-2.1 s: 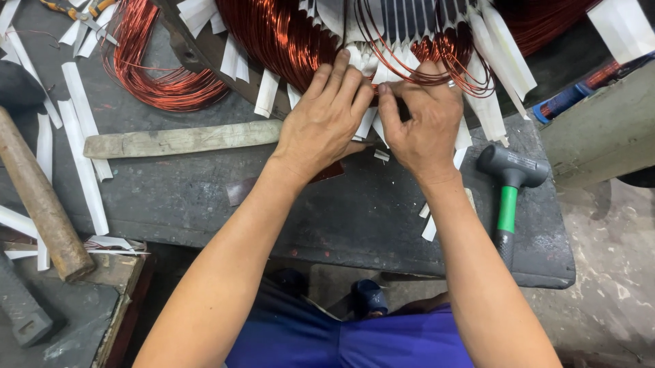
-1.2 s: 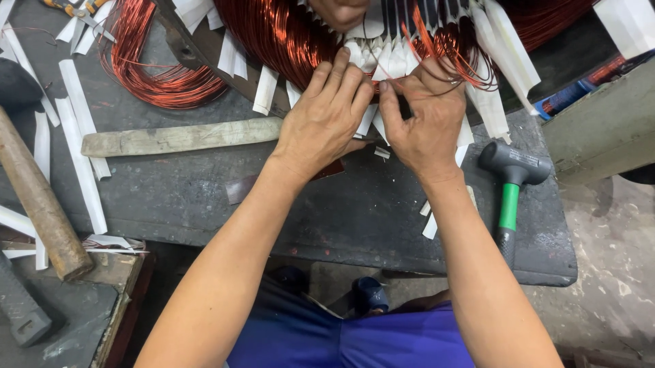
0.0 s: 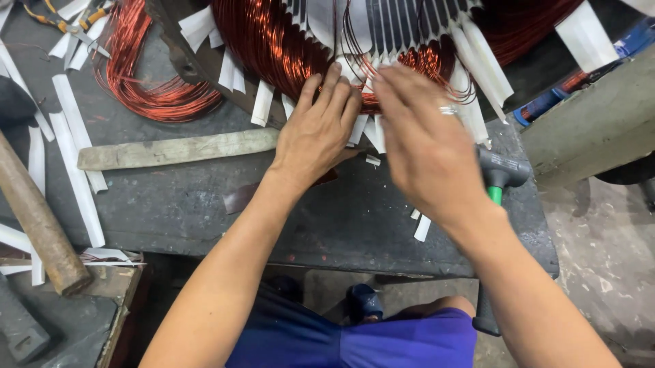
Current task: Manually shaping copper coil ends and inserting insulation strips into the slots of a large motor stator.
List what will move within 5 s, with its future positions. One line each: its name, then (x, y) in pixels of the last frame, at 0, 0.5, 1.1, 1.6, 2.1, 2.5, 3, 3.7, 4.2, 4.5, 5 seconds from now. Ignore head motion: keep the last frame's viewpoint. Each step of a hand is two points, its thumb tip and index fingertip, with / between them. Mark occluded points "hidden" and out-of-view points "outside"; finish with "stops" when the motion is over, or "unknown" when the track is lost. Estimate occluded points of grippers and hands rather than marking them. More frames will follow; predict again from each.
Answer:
copper wire coil bundle: (369, 102) (360, 96) (361, 99) (358, 93) (360, 97) (365, 96) (367, 96) (375, 98) stops
left hand: (357, 113)/(353, 91) (355, 151)/(350, 90) (355, 152)/(350, 93) (355, 153)/(352, 88) (360, 119)/(360, 88) (363, 110)/(348, 98) (373, 108)/(349, 94) (377, 104)/(358, 94) (379, 101)/(359, 97) (378, 100)/(363, 83) (384, 99)/(361, 96)
right hand: (385, 114)/(374, 80) (364, 103)/(360, 78) (372, 113)/(358, 86) (358, 106)/(353, 94) (362, 108)/(356, 104) (374, 115)/(374, 111) (370, 104)/(384, 98) (413, 108)/(400, 105) (387, 104)/(387, 102) (388, 102)/(387, 102) (394, 101)/(386, 100)

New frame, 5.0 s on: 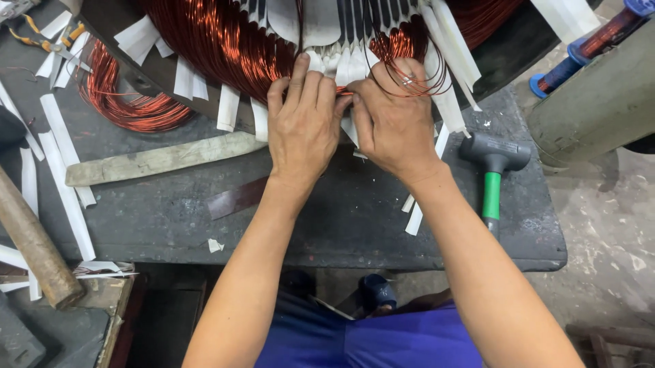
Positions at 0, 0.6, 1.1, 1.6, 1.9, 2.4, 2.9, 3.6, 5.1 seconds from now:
left hand: (350, 94)/(330, 92) (350, 96)/(330, 94) (353, 136)/(329, 82) (361, 135)/(332, 83) (322, 117)/(332, 84) (333, 113)/(330, 85) (342, 128)/(330, 87) (335, 142)/(331, 86) (335, 142)/(329, 83)
right hand: (359, 94)/(352, 94) (360, 98)/(349, 88) (373, 106)/(355, 90) stops

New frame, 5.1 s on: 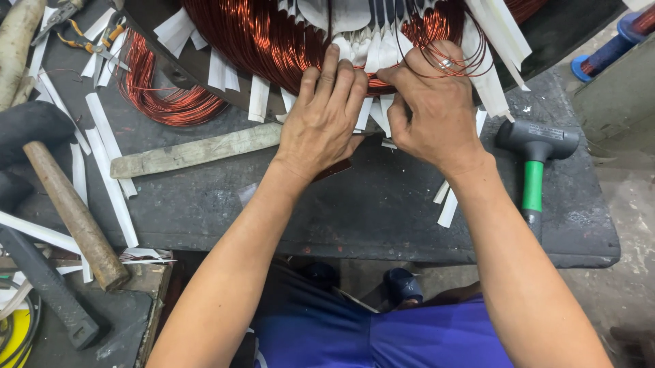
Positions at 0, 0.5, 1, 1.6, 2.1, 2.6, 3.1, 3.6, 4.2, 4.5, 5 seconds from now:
right hand: (400, 93)/(382, 76) (400, 91)/(381, 76) (400, 92)/(381, 74) (398, 94)/(382, 76) (376, 83)/(373, 73) (375, 80)/(373, 73) (375, 79)/(372, 70) (376, 80)/(372, 74) (377, 78)/(374, 75) stops

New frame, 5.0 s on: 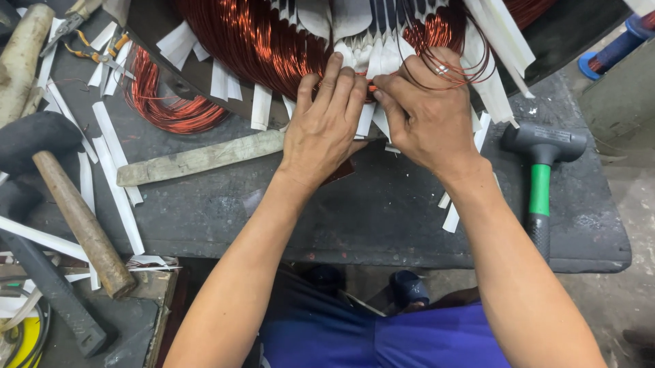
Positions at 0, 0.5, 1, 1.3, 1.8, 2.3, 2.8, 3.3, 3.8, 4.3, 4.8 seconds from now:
right hand: (379, 83)/(375, 82) (377, 83)/(374, 81) (378, 83)/(375, 81) (376, 85)/(373, 82) (376, 84)/(373, 83) (378, 83)/(373, 81) (377, 85)/(373, 82) (377, 84)/(372, 81) (377, 84)/(373, 83) (376, 83)/(385, 85) (371, 84)/(387, 88)

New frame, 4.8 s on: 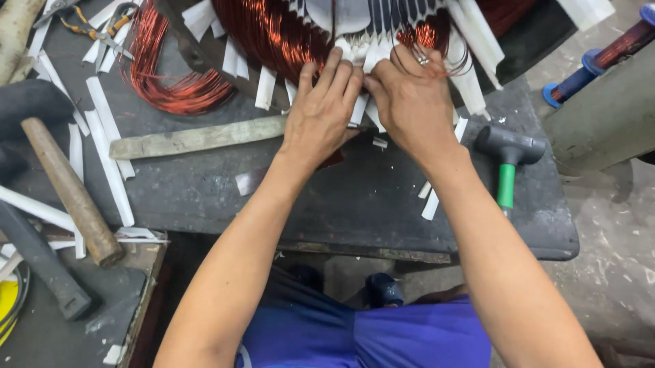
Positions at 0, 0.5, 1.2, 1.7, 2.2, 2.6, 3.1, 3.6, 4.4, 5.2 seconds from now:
copper wire coil bundle: (366, 79) (363, 75) (366, 75) (365, 77) (366, 75) (365, 77) (365, 77) (362, 71) (382, 81) (372, 83)
right hand: (368, 76)/(381, 81) (364, 80)/(373, 77) (367, 74)/(372, 72) (368, 74)/(372, 72) (364, 74)/(370, 71) (368, 74)/(371, 72) (370, 73)/(372, 71) (364, 71)/(364, 67) (444, 202)/(425, 203) (342, 15)/outside

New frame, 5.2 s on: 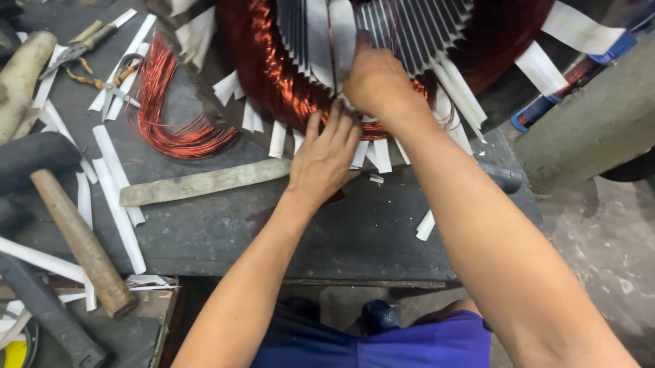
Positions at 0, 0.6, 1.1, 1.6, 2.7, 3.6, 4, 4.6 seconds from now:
copper wire coil bundle: (372, 130) (373, 129) (363, 117) (374, 122) (384, 125) (373, 129) stops
wide white guide strip with rounded end: (319, 43) (319, 43) (319, 43) (317, 41) (494, 255) (391, 184) stops
wide white guide strip with rounded end: (343, 33) (343, 9) (335, 10) (333, 18) (523, 210) (421, 184) stops
left hand: (356, 172)/(356, 121) (357, 153)/(357, 125) (351, 133)/(353, 121) (356, 137)/(354, 124) (358, 141)/(360, 121) (361, 169)/(358, 118) (363, 166)/(358, 118) (358, 170)/(357, 119)
right hand: (347, 76)/(362, 38) (346, 48)/(342, 36) (346, 49)/(333, 37) (319, 90)/(336, 73) (589, 308)/(584, 304) (428, 211)/(424, 195) (440, 225)/(438, 227) (424, 207)/(420, 206)

